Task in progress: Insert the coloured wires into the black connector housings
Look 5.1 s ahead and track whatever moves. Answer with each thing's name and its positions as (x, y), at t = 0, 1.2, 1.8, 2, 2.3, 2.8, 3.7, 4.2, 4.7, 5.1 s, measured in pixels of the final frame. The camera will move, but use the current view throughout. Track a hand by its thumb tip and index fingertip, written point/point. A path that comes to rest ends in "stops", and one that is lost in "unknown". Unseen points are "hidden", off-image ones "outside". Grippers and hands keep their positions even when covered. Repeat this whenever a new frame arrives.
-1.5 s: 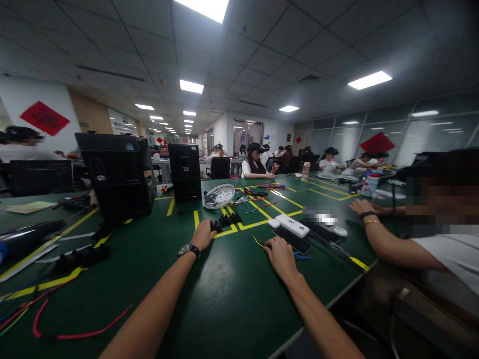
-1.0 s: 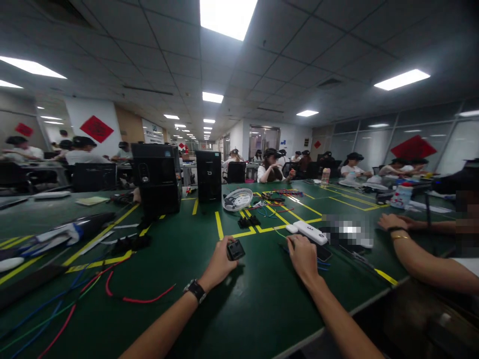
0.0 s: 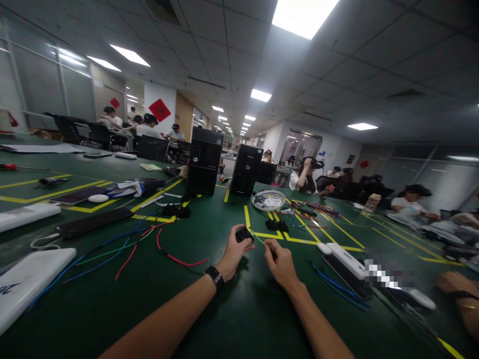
black connector housing: (243, 235) (243, 236) (254, 246) (254, 247) (257, 249) (250, 239) (241, 238) stops
yellow wire: (259, 239) (254, 249) (263, 258) (262, 254) (261, 246) (259, 235) (249, 240) (247, 243) (252, 239) (251, 241)
left hand: (252, 240)/(244, 228) (253, 238)/(248, 229) (264, 249)/(263, 239) (264, 250)/(263, 240) (259, 241)/(264, 238) (249, 225)/(251, 224) (238, 227)/(242, 226) (241, 225)/(242, 226) stops
right hand: (267, 248)/(263, 246) (261, 249)/(257, 248) (263, 241)/(256, 235) (263, 241)/(256, 235) (263, 240)/(257, 235) (263, 240)/(261, 236) (255, 243)/(252, 256) (247, 250)/(242, 256) (256, 245)/(251, 253) (252, 248)/(247, 255)

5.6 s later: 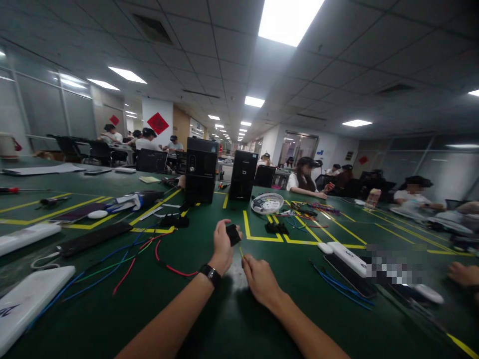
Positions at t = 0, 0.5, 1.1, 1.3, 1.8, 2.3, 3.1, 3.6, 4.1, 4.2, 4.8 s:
black connector housing: (233, 234) (243, 248) (225, 236) (209, 228) (195, 220) stops
yellow wire: (242, 253) (250, 242) hidden hidden hidden hidden (164, 249) stops
black connector housing: hidden hidden hidden hidden hidden (272, 222) (275, 229) (275, 232) (247, 231) (237, 234) (237, 239)
blue wire: hidden hidden hidden hidden hidden hidden (322, 274) (338, 266) (261, 233) (251, 237) (252, 246)
red wire: (168, 267) (168, 267) (168, 267) (168, 267) (155, 284) (144, 286) stops
left hand: (226, 220)/(229, 221) (241, 225)/(244, 233) (212, 261)/(216, 247) (196, 281)/(202, 265) (142, 279)/(155, 280) (214, 230)/(220, 232) (271, 233)/(269, 228) (276, 237)/(274, 229) (256, 242)/(246, 223) (246, 241)/(237, 225) (238, 238)/(236, 230)
right hand: (245, 259)/(242, 267) (244, 261)/(248, 236) (224, 243)/(226, 233) (210, 234)/(213, 228) (199, 214)/(204, 208) (206, 242)/(202, 234) (336, 283)/(333, 285) (349, 277)/(345, 276) (271, 243)/(267, 242) (259, 243)/(255, 241) (259, 251)/(253, 247)

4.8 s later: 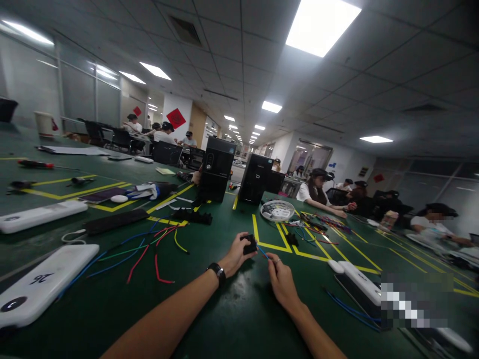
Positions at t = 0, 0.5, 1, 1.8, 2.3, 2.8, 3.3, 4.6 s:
blue wire: (263, 253) (258, 257) (257, 257) (264, 279) (264, 279) (251, 248) (258, 245) (257, 245)
left hand: (250, 243)/(248, 234) (253, 237)/(249, 237) (256, 238)/(249, 233) (246, 234)/(251, 235) (248, 234)/(252, 234) (244, 225)/(250, 231) (247, 226)/(252, 232) (244, 229)/(245, 230)
right hand: (270, 260)/(263, 255) (264, 265)/(257, 258) (264, 266)/(255, 260) (255, 243)/(248, 238) (255, 241)/(248, 239) (253, 250)/(251, 252) (263, 245)/(259, 255) (262, 247)/(256, 257)

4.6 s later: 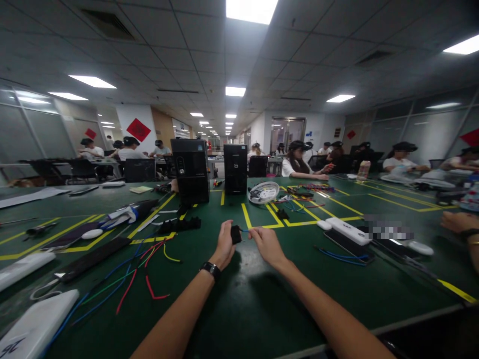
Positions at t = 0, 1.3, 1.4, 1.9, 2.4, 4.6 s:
black connector housing: (236, 234) (235, 229) (232, 228) (238, 240) hidden (207, 221)
blue wire: (245, 231) (244, 230) (245, 232) (248, 238) hidden (179, 253)
black connector housing: (282, 214) (282, 214) (282, 214) (282, 214) (282, 214) (240, 242)
left hand: (230, 221)/(232, 221) (228, 218)/(233, 217) (221, 216)/(227, 215) (233, 224)/(237, 228) (262, 257)/(267, 246) (236, 232)/(237, 232)
right hand: (250, 231)/(248, 242) (249, 231)/(246, 241) (245, 238)/(243, 248) (240, 249)/(244, 232) unknown

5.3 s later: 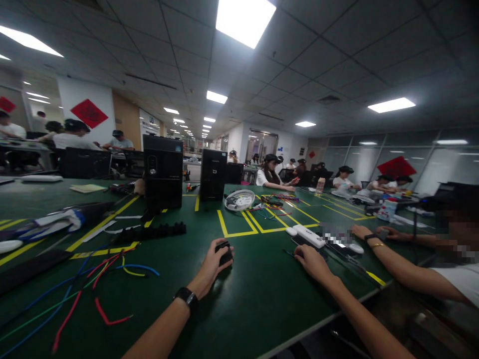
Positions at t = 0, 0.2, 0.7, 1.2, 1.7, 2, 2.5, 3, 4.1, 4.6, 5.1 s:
black connector housing: (224, 253) (225, 253) (220, 244) (217, 243) (219, 243) (219, 243) (220, 243) (221, 243) (219, 241) (211, 251) (208, 256)
blue wire: (290, 253) (289, 251) (243, 243) (220, 245) (220, 245) (221, 245) (222, 246) (223, 246) (229, 242) (220, 250) (222, 254)
left hand: (227, 247)/(225, 241) (224, 246)/(224, 239) (219, 243)/(216, 235) (217, 241)/(216, 232) (220, 243)/(218, 232) (219, 243)/(218, 233) (220, 247)/(221, 233) (221, 248)/(222, 233) (221, 242)/(223, 231) (214, 237)/(218, 236) (209, 242)/(214, 240)
right hand: (297, 256)/(295, 256) (295, 253)/(295, 253) (242, 239)/(244, 241) (222, 240)/(227, 244) (224, 240)/(227, 246) (224, 240)/(228, 245) (224, 241)/(229, 246) (225, 240)/(232, 248) (229, 240)/(234, 247) (223, 253)/(222, 262) (223, 255)/(223, 265)

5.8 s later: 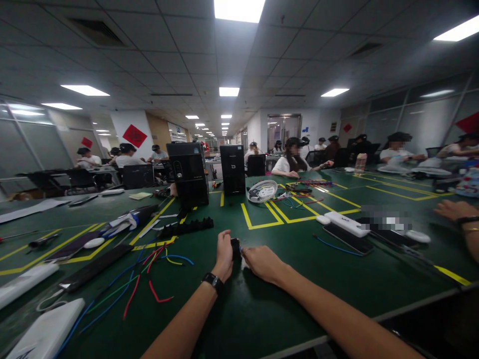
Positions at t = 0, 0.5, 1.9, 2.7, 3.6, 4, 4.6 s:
black connector housing: (236, 249) hidden (225, 219) (251, 217) hidden hidden hidden
blue wire: (242, 252) (241, 245) hidden hidden (234, 245) (266, 243) (311, 238)
row of black connector housings: (186, 227) (186, 227) (186, 227) (230, 224) (280, 215) stops
right hand: (246, 254)/(245, 255) (245, 250)/(247, 254) (226, 222)/(228, 219) (252, 220)/(252, 217) (224, 234)/(223, 240) (277, 229)/(272, 229) (316, 239)/(317, 240)

